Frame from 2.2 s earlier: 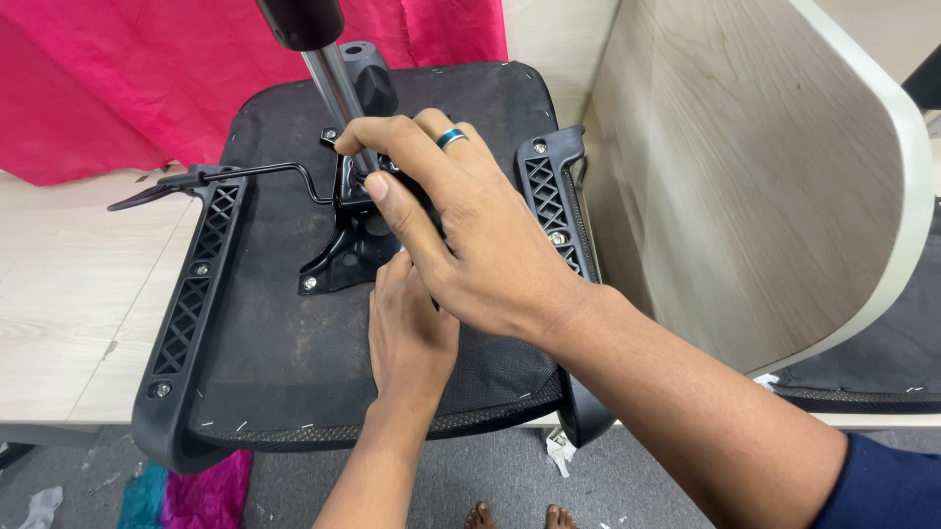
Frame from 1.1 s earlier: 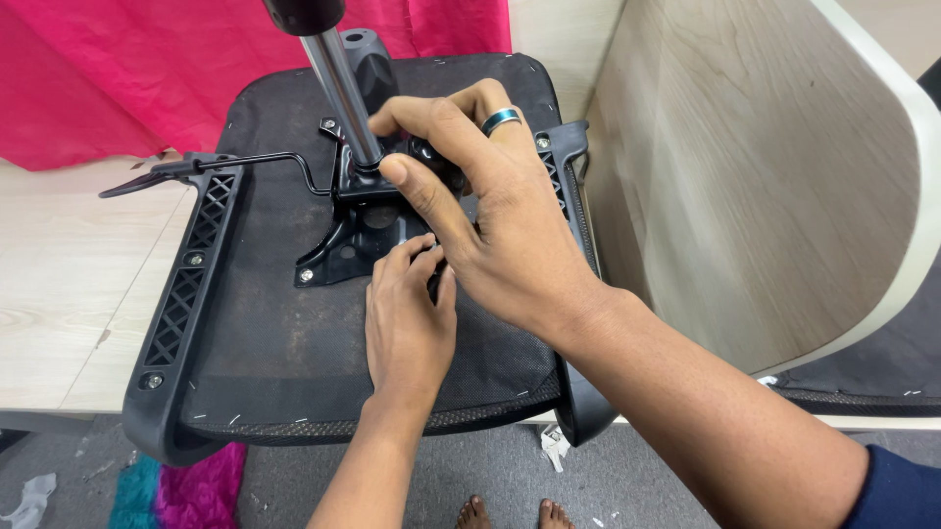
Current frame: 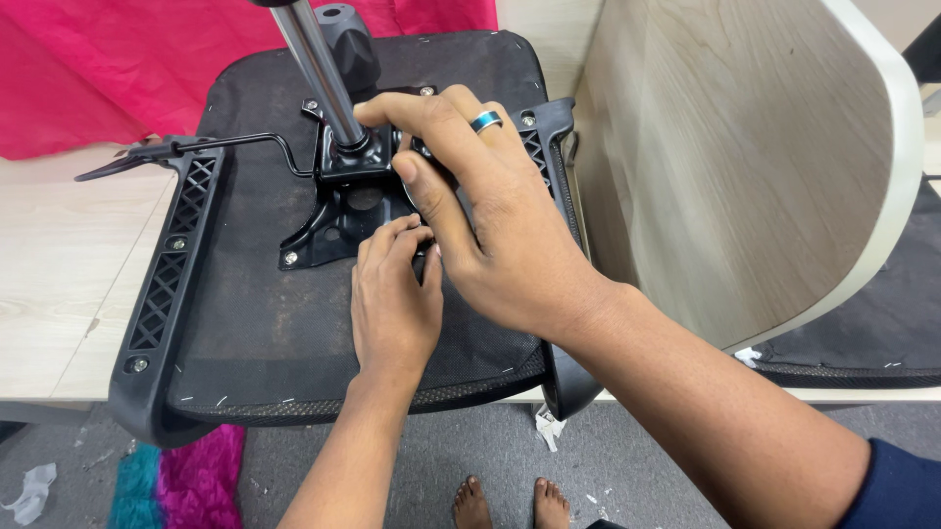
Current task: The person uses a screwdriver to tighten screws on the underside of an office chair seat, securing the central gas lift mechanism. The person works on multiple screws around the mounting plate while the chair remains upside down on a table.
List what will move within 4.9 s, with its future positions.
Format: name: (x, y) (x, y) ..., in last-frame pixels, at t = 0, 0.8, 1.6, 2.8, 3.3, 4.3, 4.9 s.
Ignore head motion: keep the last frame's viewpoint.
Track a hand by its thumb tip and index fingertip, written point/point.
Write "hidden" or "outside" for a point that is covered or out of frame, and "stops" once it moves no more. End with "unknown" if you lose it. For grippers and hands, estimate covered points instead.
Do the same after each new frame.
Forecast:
black-handled screwdriver: (422, 184) (435, 188) (451, 183) (433, 157) (450, 174) (437, 206) (401, 205)
right hand: (405, 162)/(366, 114) (407, 126)/(373, 68) (433, 127)/(413, 72) (401, 125)/(422, 93) (415, 153)/(429, 107) (424, 146)/(442, 126) (355, 152)/(408, 137)

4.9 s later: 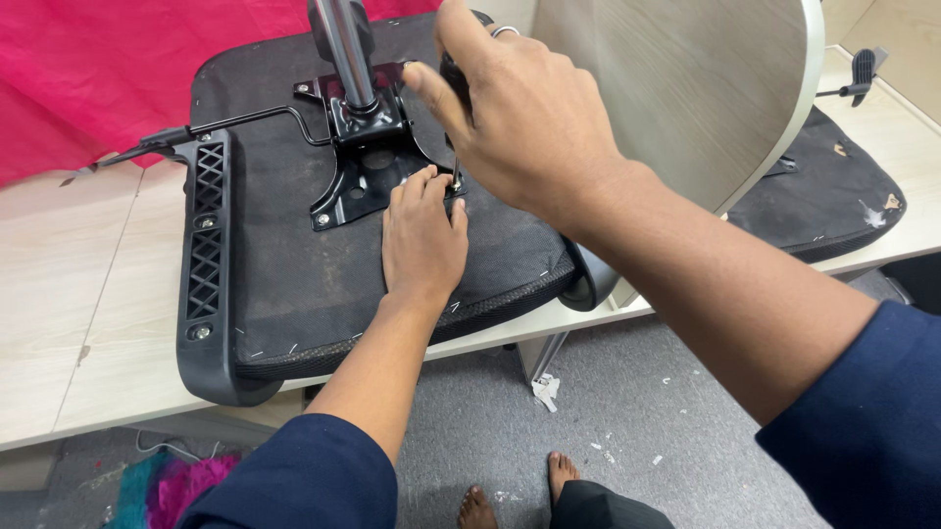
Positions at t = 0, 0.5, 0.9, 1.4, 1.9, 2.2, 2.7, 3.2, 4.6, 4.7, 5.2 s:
black-handled screwdriver: (456, 118) (473, 128) (462, 121) (446, 93) (443, 85) (457, 88) (471, 97) (483, 93) (489, 87) (486, 90) (490, 95)
right hand: (416, 71)/(456, 55) (430, 119)/(454, 85) (444, 107)/(409, 32) (413, 70)/(385, 27) (404, 53)/(384, 25) (415, 43)/(393, 8) (441, 36)/outside (451, 38)/outside (460, 12)/(477, 7) (468, 11)/(473, 11) (489, 6)/(508, 6)

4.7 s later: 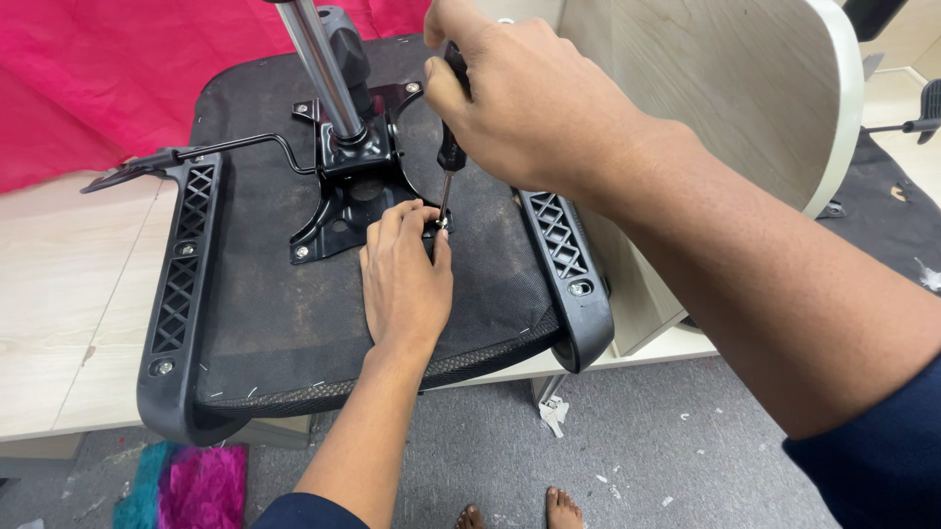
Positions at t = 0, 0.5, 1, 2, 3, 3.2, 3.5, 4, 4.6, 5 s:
black-handled screwdriver: (453, 141) (464, 141) (477, 135) (448, 145) (446, 149) (452, 150) (457, 155) (446, 163) (440, 157) (439, 157)
right hand: (428, 61)/(442, 54) (461, 49)/(489, 44) (467, 51)/(504, 61) (416, 74)/(439, 76) (401, 85)/(412, 78) (423, 87)/(426, 38) (430, 97)/(445, 84) (417, 113)/(421, 51) (415, 95)/(430, 70) (409, 95)/(420, 56)

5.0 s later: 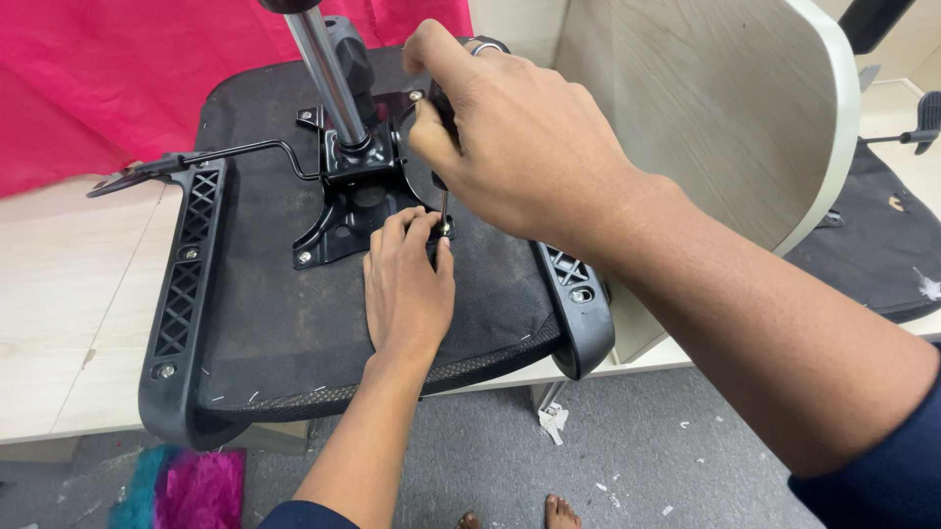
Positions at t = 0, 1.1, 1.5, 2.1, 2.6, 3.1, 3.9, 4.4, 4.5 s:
right hand: (413, 104)/(423, 66) (413, 93)/(445, 78) (411, 87)/(430, 61) (401, 82)/(448, 79) (402, 83)/(449, 88) (404, 92)/(456, 102) (397, 96)/(428, 87) (406, 90)/(450, 94) (417, 92)/(471, 113)

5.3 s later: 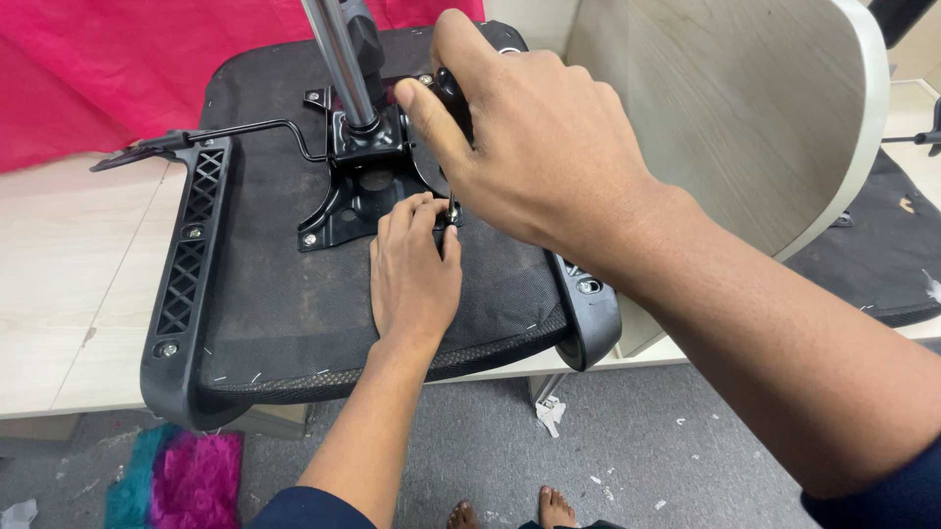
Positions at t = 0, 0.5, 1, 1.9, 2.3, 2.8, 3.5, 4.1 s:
black-handled screwdriver: (456, 144) (454, 153) (458, 153) (507, 115) (502, 136) (474, 169) stops
right hand: (423, 101)/(472, 94) (423, 102)/(480, 101) (430, 98)/(489, 101) (539, 39)/(543, 54) (514, 144)/(519, 122) (481, 230)/(476, 161) (471, 241)/(468, 190) (471, 239)/(468, 197)

